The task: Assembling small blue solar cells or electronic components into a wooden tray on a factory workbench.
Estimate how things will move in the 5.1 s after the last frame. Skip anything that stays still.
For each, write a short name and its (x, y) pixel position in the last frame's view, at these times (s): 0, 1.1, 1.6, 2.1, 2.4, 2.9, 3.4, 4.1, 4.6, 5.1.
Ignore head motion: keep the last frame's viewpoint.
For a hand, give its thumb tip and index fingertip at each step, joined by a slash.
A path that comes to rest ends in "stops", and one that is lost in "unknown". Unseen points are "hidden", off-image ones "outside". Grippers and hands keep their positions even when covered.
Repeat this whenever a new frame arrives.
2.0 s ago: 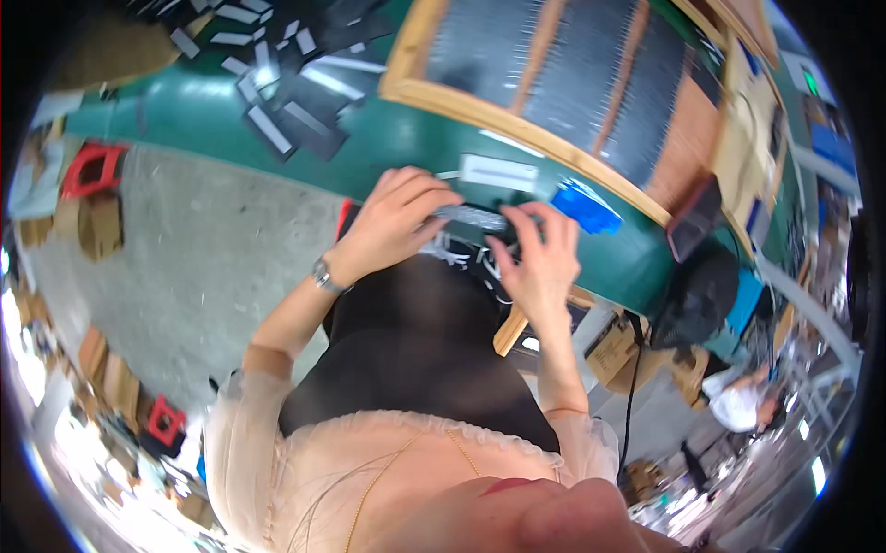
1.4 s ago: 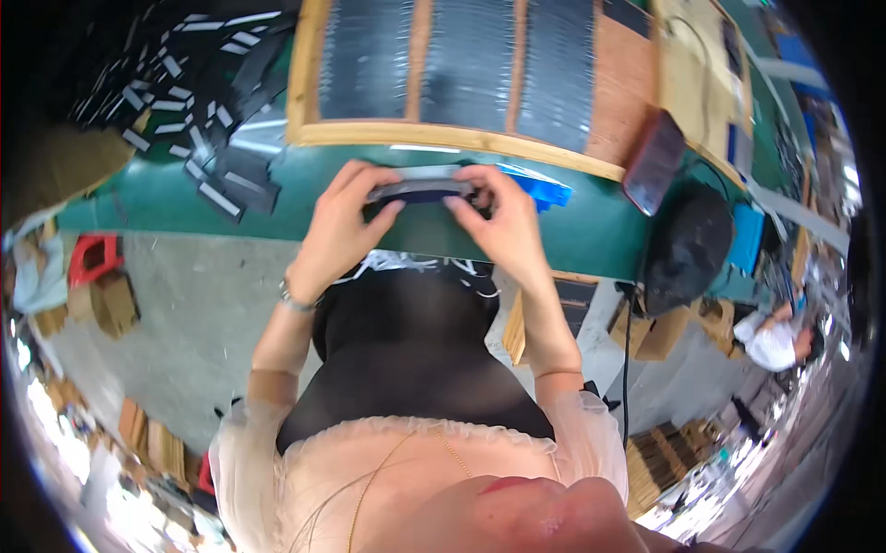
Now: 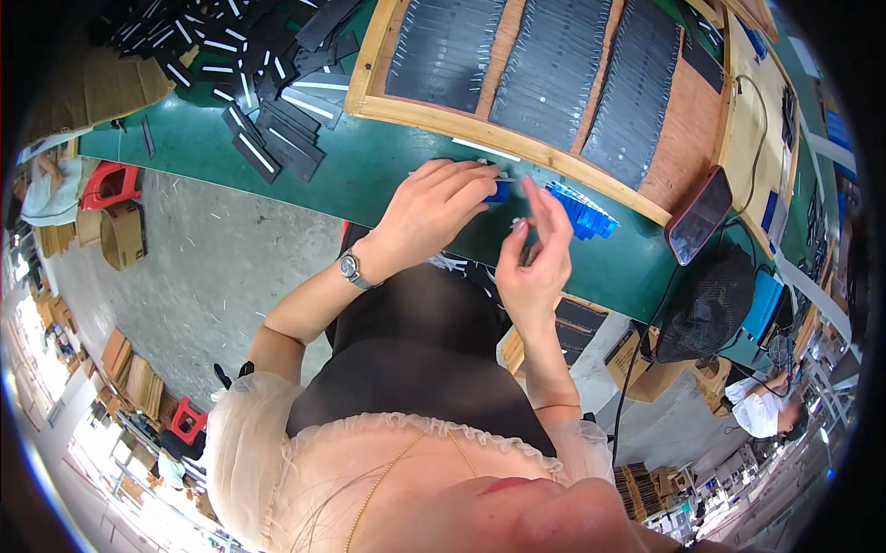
stack of blue solar cell strips: (482, 188) (448, 188) (450, 187) (450, 187) (450, 186) (459, 186) stops
black backing board: (292, 151) (292, 151) (292, 151) (292, 151) (292, 151) (305, 158) (314, 144) (344, 175) (340, 164) (340, 160)
left hand: (483, 207)/(492, 186) (412, 191)/(421, 163) (408, 197)/(421, 162) (404, 201)/(418, 159) (384, 185)/(387, 152) (321, 175)/(292, 129) (335, 180)/(340, 165) (360, 189)/(346, 148) (348, 185)/(336, 149) (549, 253)/(581, 224)
right hand: (525, 223)/(544, 188) (460, 210)/(455, 167) (455, 198)/(451, 170) (456, 197)/(451, 169) (464, 205)/(461, 160) (455, 227)/(454, 210) (482, 201)/(488, 155) (579, 237)/(627, 207) (579, 233)/(608, 202) (584, 239)/(610, 204)

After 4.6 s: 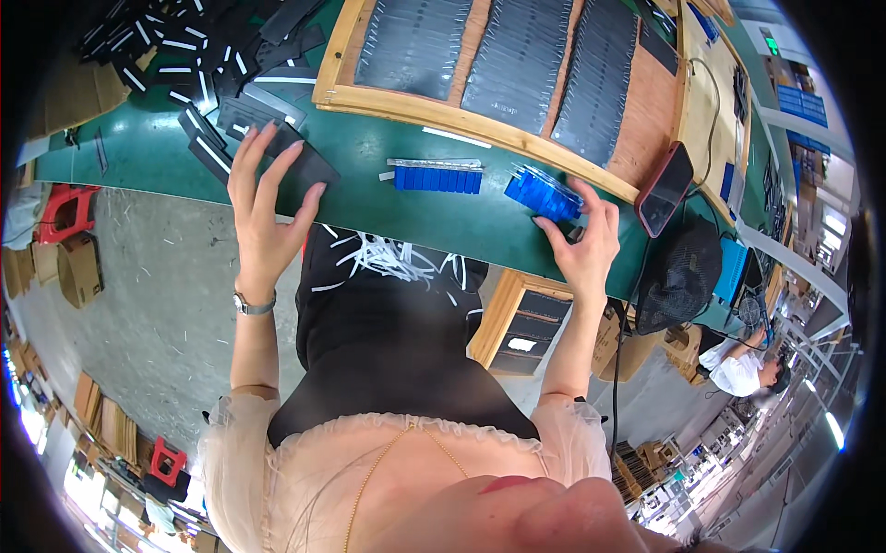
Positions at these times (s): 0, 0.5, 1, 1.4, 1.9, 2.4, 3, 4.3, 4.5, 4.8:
stack of blue solar cell strips: (544, 195) (558, 206) (559, 224) (557, 226) (554, 219) (555, 213) (564, 218) (567, 226) (571, 227) (558, 231)
left hand: (314, 186)/(301, 145) (526, 238)/(556, 205) (523, 216)/(540, 202) (518, 224)/(542, 206) (501, 218)/(534, 200) (502, 216)/(539, 193) (510, 213)/(529, 196) (524, 221)/(544, 196) (525, 223)/(554, 198) (508, 226)/(534, 205)
right hand: (550, 217)/(577, 183) (555, 222)/(579, 185) (552, 230)/(566, 215) (555, 237)/(567, 223) (562, 235)/(571, 220) (560, 232)/(568, 218) (566, 235)/(574, 222) (564, 240)/(579, 216) (561, 243)/(583, 209) (597, 293)/(601, 279)

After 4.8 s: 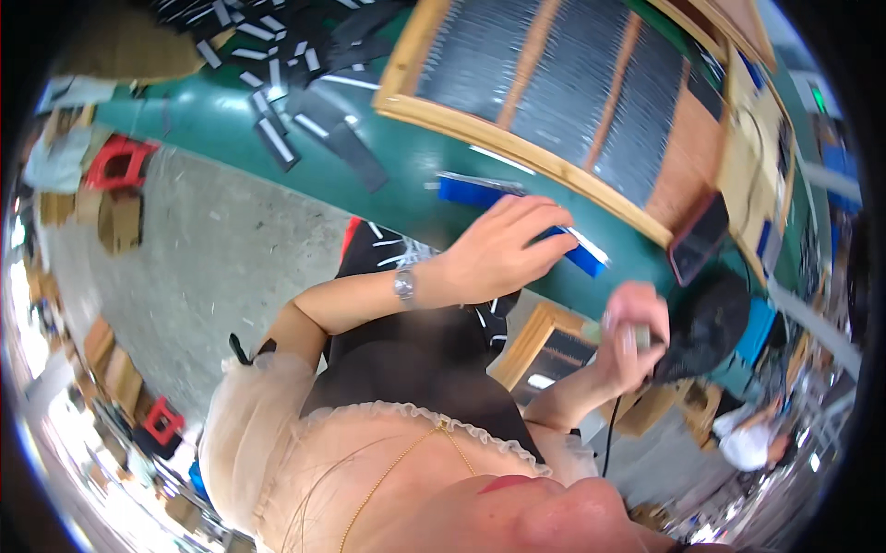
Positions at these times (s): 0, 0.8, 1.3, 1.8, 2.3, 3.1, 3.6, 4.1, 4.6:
stack of blue solar cell strips: (576, 249) (543, 239) stops
black backing board: (357, 155) (385, 179) (450, 208) (415, 211) (385, 196) (377, 203) (457, 219) (461, 215) (467, 215)
blue solar cell strip: hidden hidden hidden hidden hidden (479, 194) (468, 239) (474, 233) (480, 233)
small pale green hand tool: (630, 336) (500, 266) (523, 248) (510, 251) hidden hidden (541, 276) (554, 275) (557, 277)
left hand: (539, 249)/(565, 231) (361, 197)/(356, 171) (408, 217)/(418, 214) (390, 217)/(396, 137) (371, 208)/(363, 148) (361, 212)/(370, 163) (443, 245)/(444, 196) (445, 250)/(444, 198) (450, 254)/(449, 197)
right hand: (613, 324)/(619, 310) (445, 263)/(457, 229) (460, 233)/(472, 228) (484, 230)/(482, 200) (417, 282)/(426, 267) (497, 211)/(499, 173) (482, 267)/(510, 217) (496, 261)/(522, 217) (498, 261)/(519, 218)

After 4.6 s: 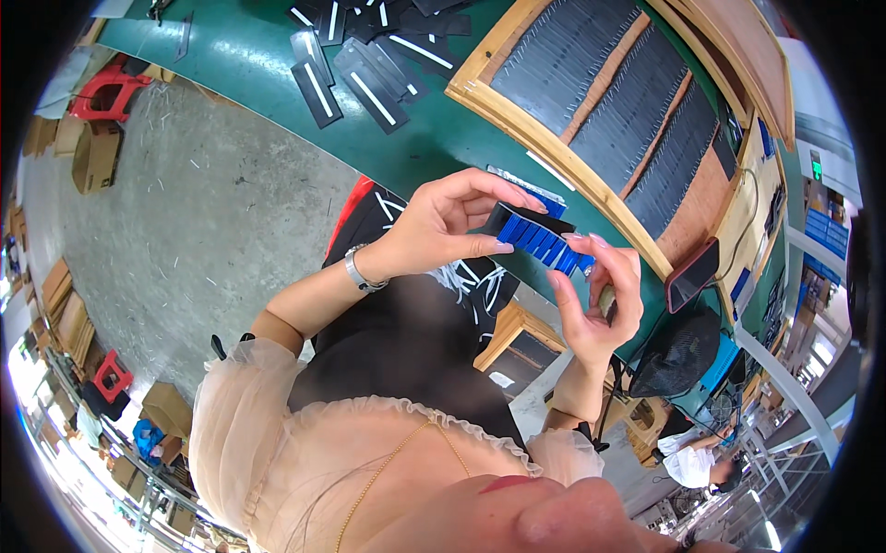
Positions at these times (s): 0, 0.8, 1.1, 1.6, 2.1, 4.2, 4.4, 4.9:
black backing board: (529, 223) (530, 229) (534, 231) (531, 230) (531, 232) (521, 212) (524, 205) (517, 255)
blue solar cell strip: (541, 243) (533, 233) (536, 233) (531, 230) (530, 234) (521, 215) (523, 208) (517, 255)
small pale green hand tool: (605, 299) (608, 297) (607, 296) (601, 286) (599, 293) (591, 259) (588, 267) (639, 258)
right hand: (546, 272)/(586, 239) (541, 261)/(588, 221) (539, 260)/(590, 221) (544, 259)/(591, 212) (545, 263)/(588, 220) (556, 218)/(567, 217) (563, 226)/(557, 230) (493, 287)/(540, 238)

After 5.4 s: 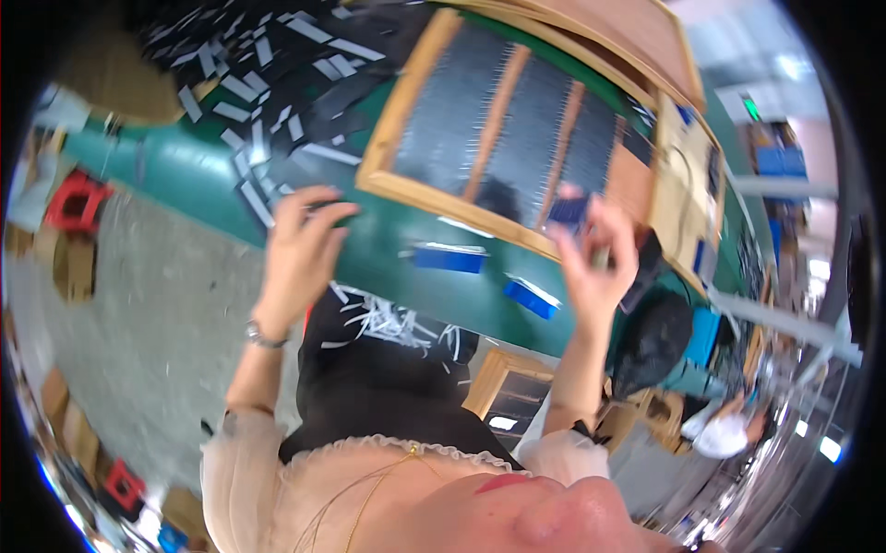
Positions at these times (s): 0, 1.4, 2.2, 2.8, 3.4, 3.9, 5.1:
black backing board: (313, 205) (438, 240) (400, 295) (334, 251) (368, 276) (418, 287) (426, 287)
blue solar cell strip: hidden hidden hidden (448, 260) (451, 263) (436, 292) (431, 286)
small pale green hand tool: (599, 257) hidden hidden hidden (510, 291) (507, 317) (505, 310)
left hand: (343, 238)/(349, 211) (423, 243)/(421, 213) (390, 306)/(399, 258) (328, 260)/(315, 211) (364, 290)/(357, 245) (417, 310)/(411, 262) (420, 311)/(412, 264)
right hand: (547, 229)/(577, 205) (518, 218)/(510, 221) (418, 316)/(434, 309) (463, 275)/(472, 240) (468, 279)/(482, 244) (449, 313)/(470, 276) (444, 307)/(472, 253)

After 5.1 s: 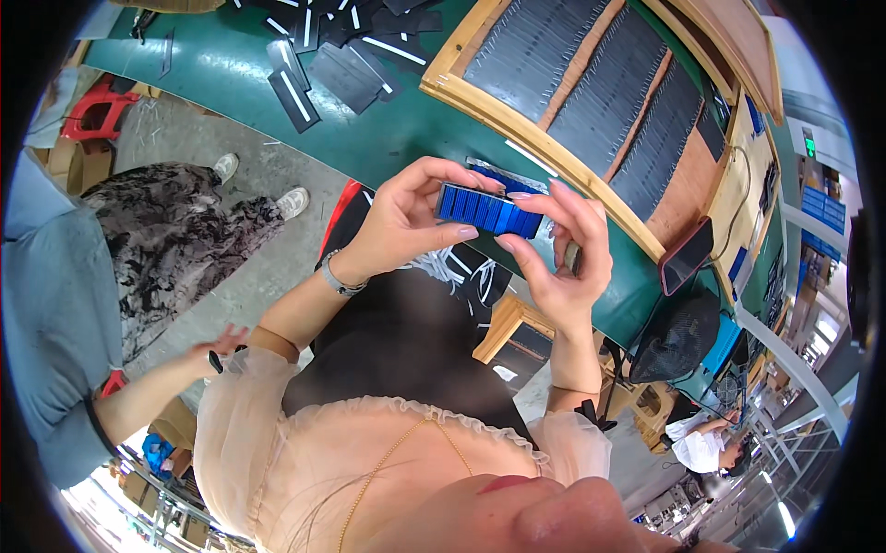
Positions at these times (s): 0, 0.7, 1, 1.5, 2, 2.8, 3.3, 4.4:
black backing board: (486, 210) (487, 210) (486, 210) (485, 210) (505, 200) (436, 162) (451, 120) (544, 181)
blue solar cell strip: (490, 212) (491, 212) (490, 211) (489, 211) (505, 200) (436, 162) (451, 120) (544, 181)
small pale green hand tool: (570, 256) (574, 258) (573, 256) (572, 256) (543, 287) (364, 444) (597, 187) (617, 232)
left hand: (469, 238)/(471, 182) (470, 239)/(472, 182) (470, 239)/(470, 181) (470, 239)/(470, 181) (473, 229)/(478, 173) (424, 189)/(422, 131) (432, 156)/(421, 83) (501, 135)/(512, 136)
right hand: (499, 238)/(549, 182) (500, 237)/(549, 181) (500, 237)/(549, 180) (499, 236)/(547, 178) (507, 230)/(549, 169) (691, 523)/outside (503, 181)/(569, 80) (554, 214)/(603, 154)

